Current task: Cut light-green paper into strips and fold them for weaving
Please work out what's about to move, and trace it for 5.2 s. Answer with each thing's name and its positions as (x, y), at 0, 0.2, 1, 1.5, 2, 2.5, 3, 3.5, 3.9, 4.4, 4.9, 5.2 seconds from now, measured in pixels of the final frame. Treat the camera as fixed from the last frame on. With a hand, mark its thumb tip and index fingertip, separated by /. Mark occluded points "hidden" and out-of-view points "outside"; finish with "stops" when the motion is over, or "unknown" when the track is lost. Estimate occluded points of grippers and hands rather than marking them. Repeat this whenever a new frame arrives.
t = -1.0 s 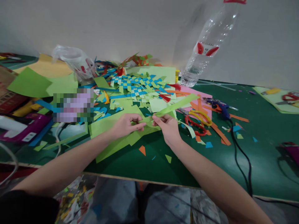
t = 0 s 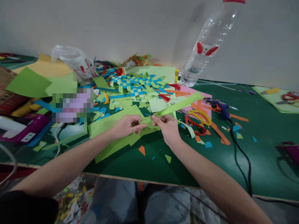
light-green paper strip: (174, 107) (174, 108) (173, 108) (170, 105) (167, 105) (167, 106) (170, 106) (166, 107) (165, 108) stops
left hand: (147, 125)/(136, 129) (147, 126)/(136, 130) (148, 125)/(145, 131) (147, 124)/(142, 131) (147, 124)/(141, 132) (147, 125)/(141, 133) (147, 125)/(143, 131) (146, 126)/(148, 123) (147, 127)/(146, 129) (147, 128)/(145, 132) (147, 131)/(146, 137) (147, 132)/(141, 136)
right hand: (150, 117)/(156, 119) (151, 117)/(156, 118) (147, 120)/(150, 121) (151, 116)/(152, 120) (156, 112)/(157, 116) (156, 112)/(159, 116) (156, 113)/(157, 115) (155, 113)/(156, 115) (159, 109)/(160, 112) stops

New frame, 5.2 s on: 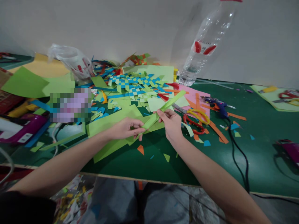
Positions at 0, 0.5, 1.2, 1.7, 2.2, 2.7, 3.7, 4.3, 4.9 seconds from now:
light-green paper strip: (164, 109) (163, 110) (158, 113) (149, 121) (147, 123) stops
left hand: (146, 131)/(140, 136) (147, 133)/(137, 139) (141, 132)/(138, 145) (146, 131)/(142, 138) (147, 131)/(141, 140) (146, 133)/(142, 140) (147, 131)/(142, 141) (149, 134)/(141, 138) (152, 132)/(142, 138)
right hand: (157, 110)/(159, 113) (157, 110)/(158, 113) (154, 112)/(157, 114) (143, 123)/(147, 123) (149, 117)/(152, 119) (149, 118)/(156, 121) (149, 117)/(156, 119) (146, 119)/(153, 122) (147, 119)/(154, 121)

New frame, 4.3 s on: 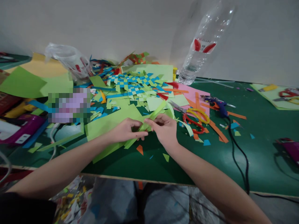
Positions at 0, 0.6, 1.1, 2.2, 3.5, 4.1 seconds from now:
light-green paper strip: (147, 123) (147, 123) (146, 124) (144, 128) (141, 132) (139, 136)
right hand: (144, 119)/(152, 122) (146, 118)/(153, 121) (143, 121)/(150, 122) (147, 118)/(154, 121) (147, 116)/(153, 122) (152, 112)/(156, 119)

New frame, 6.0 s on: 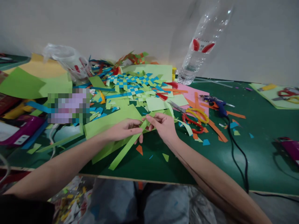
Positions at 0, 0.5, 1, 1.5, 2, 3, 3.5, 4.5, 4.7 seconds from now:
light-green paper strip: (131, 141) (127, 144) (126, 144) (140, 127) (140, 126) (140, 126) (140, 125) (143, 118) (140, 115)
left hand: (146, 131)/(143, 136) (149, 131)/(143, 139) (147, 130)/(141, 140) (149, 131)/(144, 137) (148, 130)/(144, 136) (147, 131)/(138, 137) (146, 130)/(140, 137) (139, 126)/(137, 132) (135, 120)/(135, 126)
right hand: (146, 117)/(150, 124) (149, 114)/(148, 115) (146, 117)/(147, 118) (153, 110)/(153, 117) (142, 123)/(152, 127) (145, 117)/(149, 123) (150, 113)/(151, 118) (171, 100)/(169, 102) (174, 98)/(171, 100)

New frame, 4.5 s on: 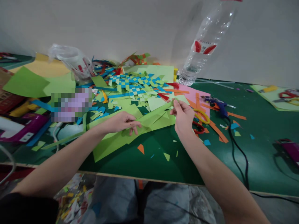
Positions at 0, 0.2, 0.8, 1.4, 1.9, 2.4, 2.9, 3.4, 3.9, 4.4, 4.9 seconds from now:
light-green paper strip: (145, 118) (142, 115) (136, 101) hidden hidden hidden hidden hidden hidden hidden hidden
scissors with red and yellow handles: (195, 119) (195, 119) (195, 119) (195, 119) (189, 115) (189, 114) (195, 103) (176, 121) (174, 124) (174, 124) (171, 124)
left hand: (141, 125)/(139, 132) (138, 120)/(137, 125) (120, 95)/(115, 103) (144, 124)/(146, 119) (139, 125)/(143, 124) (145, 126)/(150, 121) (144, 127)/(147, 124) (143, 125)/(146, 123) (141, 124)/(149, 121) (135, 121)/(150, 122) (136, 121)/(151, 122)
right hand: (173, 100)/(171, 102) (176, 99)/(173, 101) (168, 108)/(170, 109) (173, 111)/(175, 109) (188, 117)/(192, 112) (188, 118)/(192, 112) (191, 111)/(201, 100) (179, 129)/(178, 118) (178, 129)/(174, 119) (179, 128)/(175, 119) (176, 130)/(172, 122)

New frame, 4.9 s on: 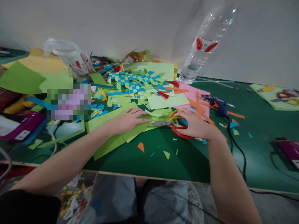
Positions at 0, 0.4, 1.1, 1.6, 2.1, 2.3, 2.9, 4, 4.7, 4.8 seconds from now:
left hand: (136, 120)/(151, 120) (135, 119)/(151, 120) (136, 120)/(151, 120) (143, 123)/(150, 119) (143, 128)/(148, 117) (144, 124)/(151, 118) (140, 123)/(152, 123) (140, 123)/(152, 123) (144, 121)/(151, 117) (144, 121)/(151, 117)
right hand: (176, 129)/(172, 120) (177, 129)/(172, 121) (171, 129)/(167, 120) (175, 130)/(170, 121) (176, 130)/(170, 121) (175, 130)/(170, 121) (177, 130)/(171, 122) (176, 131)/(170, 123) (182, 131)/(178, 122) (182, 131)/(178, 122)

